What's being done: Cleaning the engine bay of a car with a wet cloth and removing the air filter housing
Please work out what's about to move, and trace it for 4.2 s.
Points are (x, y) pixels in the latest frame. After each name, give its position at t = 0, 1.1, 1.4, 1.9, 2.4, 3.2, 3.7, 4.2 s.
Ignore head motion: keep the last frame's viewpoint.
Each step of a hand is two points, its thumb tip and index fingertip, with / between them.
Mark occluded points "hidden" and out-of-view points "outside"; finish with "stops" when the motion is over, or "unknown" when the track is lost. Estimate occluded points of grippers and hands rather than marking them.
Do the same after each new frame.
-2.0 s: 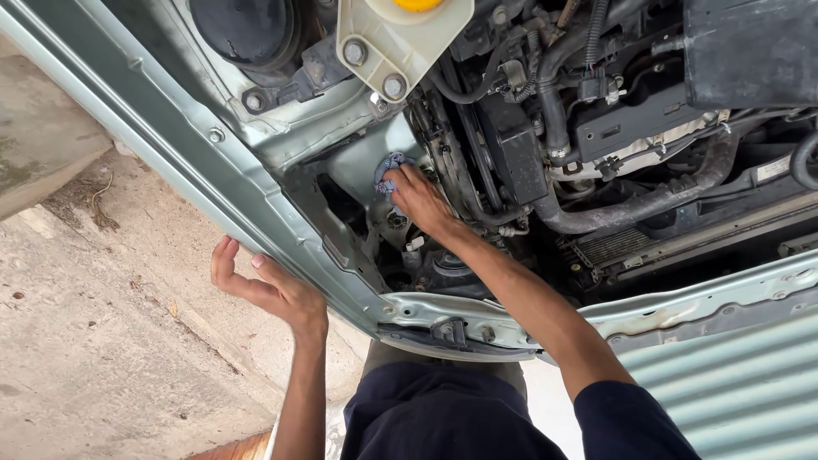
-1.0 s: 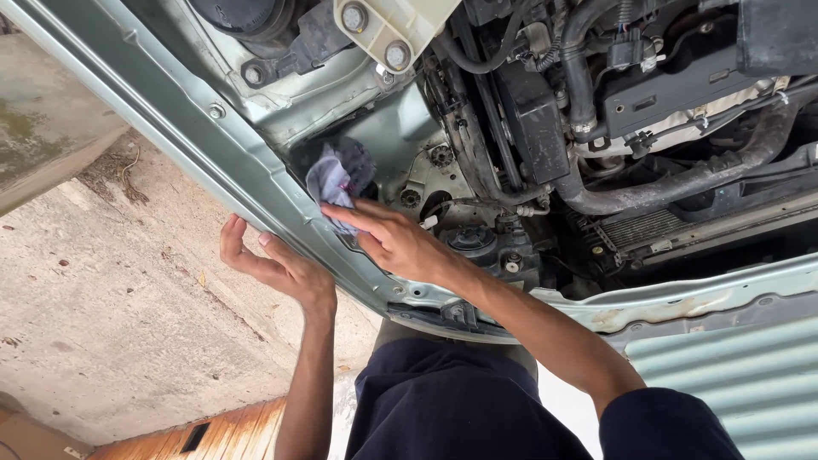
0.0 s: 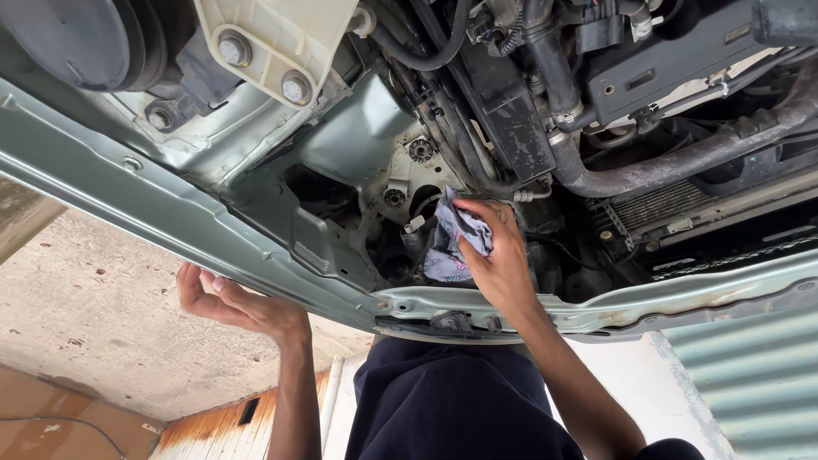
blue-purple patterned cloth: (455, 239) (389, 160) (380, 171) (432, 190) (493, 294) outside outside outside
left hand: (209, 282)/(191, 266) (209, 284)/(189, 271) (204, 286)/(180, 274) (205, 292)/(179, 280) (227, 328)/(193, 329) (341, 371)/(342, 361) (229, 398)/(234, 388) (209, 380)/(223, 370)
right hand: (463, 243)/(458, 204) (392, 196)/(395, 159) (413, 189)/(393, 181) (445, 201)/(443, 178) (532, 311)/(514, 287) outside outside outside

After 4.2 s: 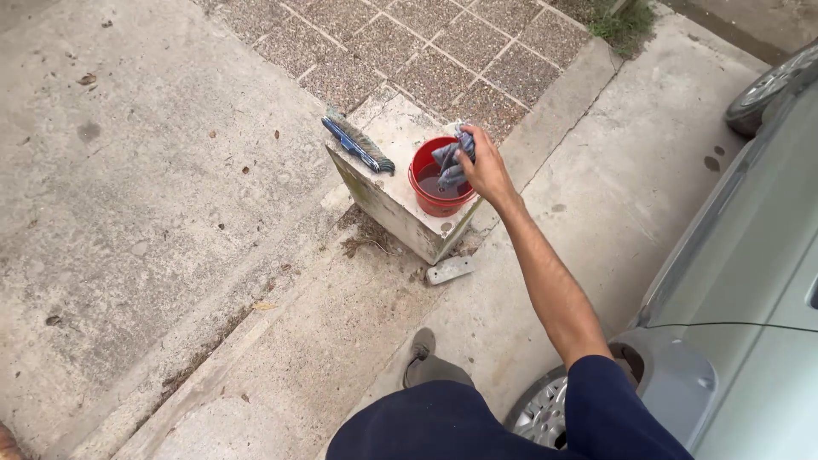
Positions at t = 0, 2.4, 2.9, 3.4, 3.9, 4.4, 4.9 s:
left hand: (296, 423)/(297, 427) outside unknown
right hand: (458, 154)/(461, 127) outside outside outside outside outside outside

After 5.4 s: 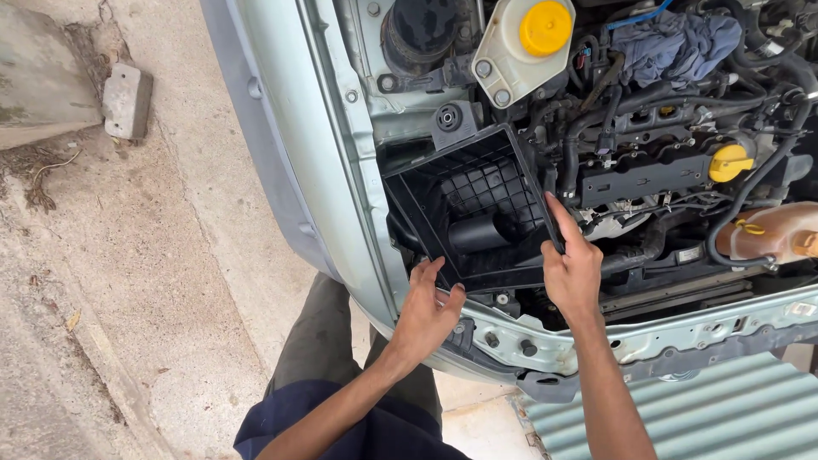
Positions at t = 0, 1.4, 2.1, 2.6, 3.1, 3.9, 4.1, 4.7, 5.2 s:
black plastic air filter housing: (470, 211) (489, 208) (495, 214) (492, 208) (497, 209) (621, 252) (579, 244) (524, 249) (605, 337)
left hand: (460, 287)/(444, 261) (401, 177)/(403, 166) (401, 192)/(396, 188) (403, 178)/(406, 170) (405, 173)/(404, 169) (402, 227)/(400, 208) (443, 291)/(409, 239) (355, 245)/(335, 214) (423, 132)/(466, 116)
right hand: (552, 248)/(546, 198) (547, 246)/(547, 202) (556, 235)/(556, 203) (551, 236)/(554, 201) (556, 244)/(559, 201) (651, 311)/(665, 253) (600, 292)/(605, 243) (567, 276)/(568, 233) (614, 367)/(633, 341)

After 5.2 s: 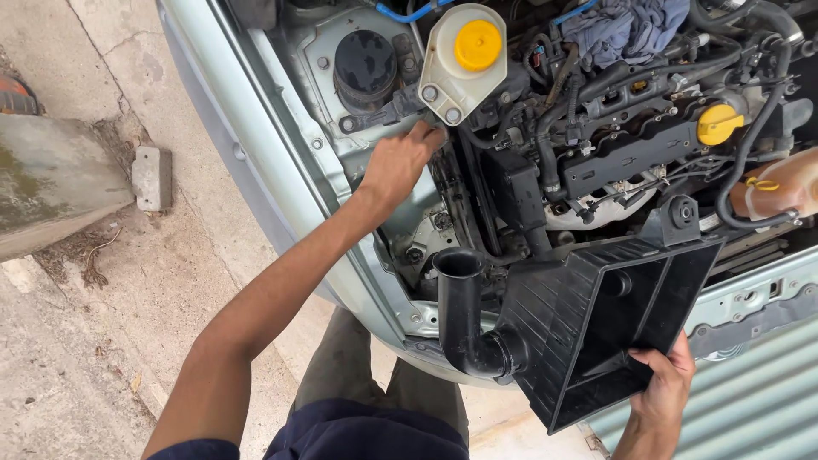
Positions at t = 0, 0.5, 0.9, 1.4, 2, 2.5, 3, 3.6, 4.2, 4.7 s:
black plastic air filter housing: (607, 326) (614, 346) (620, 344) (617, 344) (624, 333) (602, 296) (511, 239) (463, 227) (470, 221) (463, 229)
small metal nut: (435, 132) (430, 123) (434, 124) (429, 120) outside hidden hidden hidden hidden hidden
left hand: (399, 157)/(435, 135) (413, 138)/(431, 130) (445, 131)/(424, 145) (423, 131)/(424, 137) outside outside (447, 301)/(420, 274) (431, 278)/(427, 267) (382, 213)/(382, 206) (381, 224)/(378, 215)
right hand: (634, 355)/(649, 325) (642, 377)/(658, 351) (646, 380)/(663, 355) (645, 379)/(663, 354) (642, 376)/(668, 343) (630, 344)/(670, 303) (596, 276)/(590, 237) (546, 258)/(533, 213) (544, 240)/(529, 201) (534, 252)/(526, 218)

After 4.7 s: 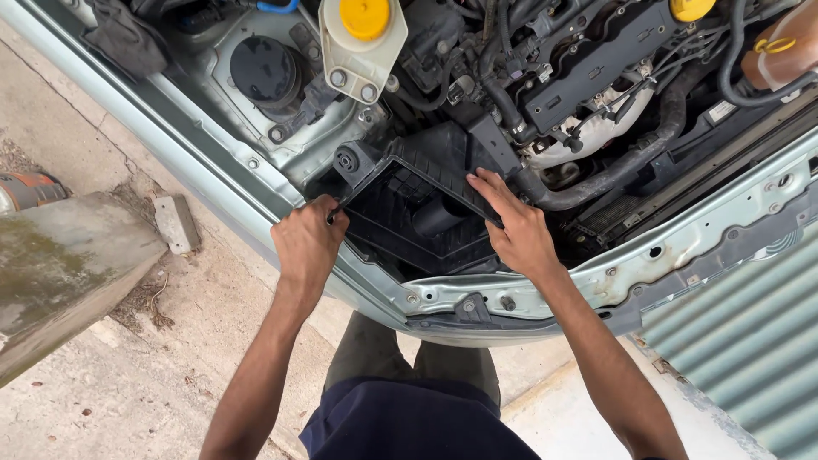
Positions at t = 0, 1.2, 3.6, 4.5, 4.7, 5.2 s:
black plastic air filter housing: (415, 204) (410, 185) (418, 186) (420, 189) (414, 192) (405, 192)
left hand: (340, 221)/(336, 213) (375, 200)/(381, 184) (459, 261)/(458, 218) (338, 178)/(335, 173) (325, 191)/(324, 193) (341, 179)/(332, 169)
right hand: (489, 209)/(466, 178) (473, 191)/(462, 154) (708, 245)/(713, 226) (482, 227)/(487, 206) (476, 221)/(478, 200) (469, 215)/(471, 209)

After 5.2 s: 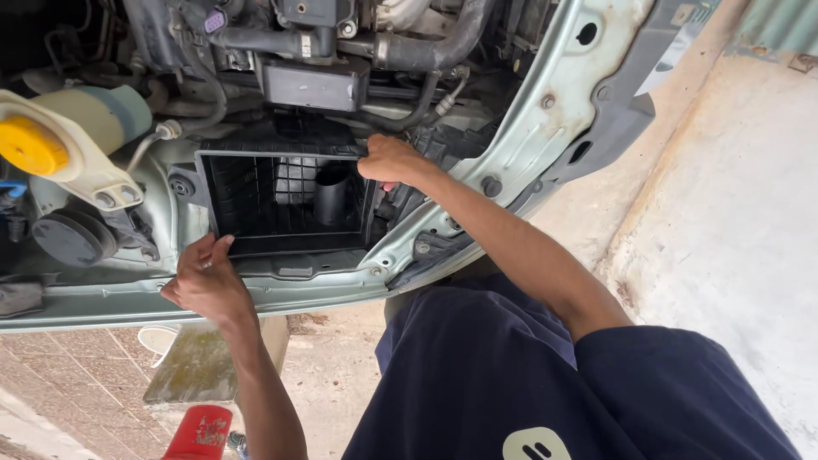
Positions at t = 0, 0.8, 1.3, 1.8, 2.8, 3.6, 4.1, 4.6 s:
black plastic air filter housing: (288, 198) (279, 199) (293, 188) (283, 192) (278, 178) (288, 161) (276, 187) (276, 179)
left hand: (229, 238)/(212, 240) (228, 240)/(212, 249) (264, 216)/(227, 225) (383, 207)/(318, 181) (375, 195)/(331, 178) (257, 198)/(221, 193) (227, 228)/(207, 231) (226, 218)/(213, 220)
right hand: (361, 165)/(373, 143) (359, 170)/(364, 147) (397, 140)/(392, 106) unknown

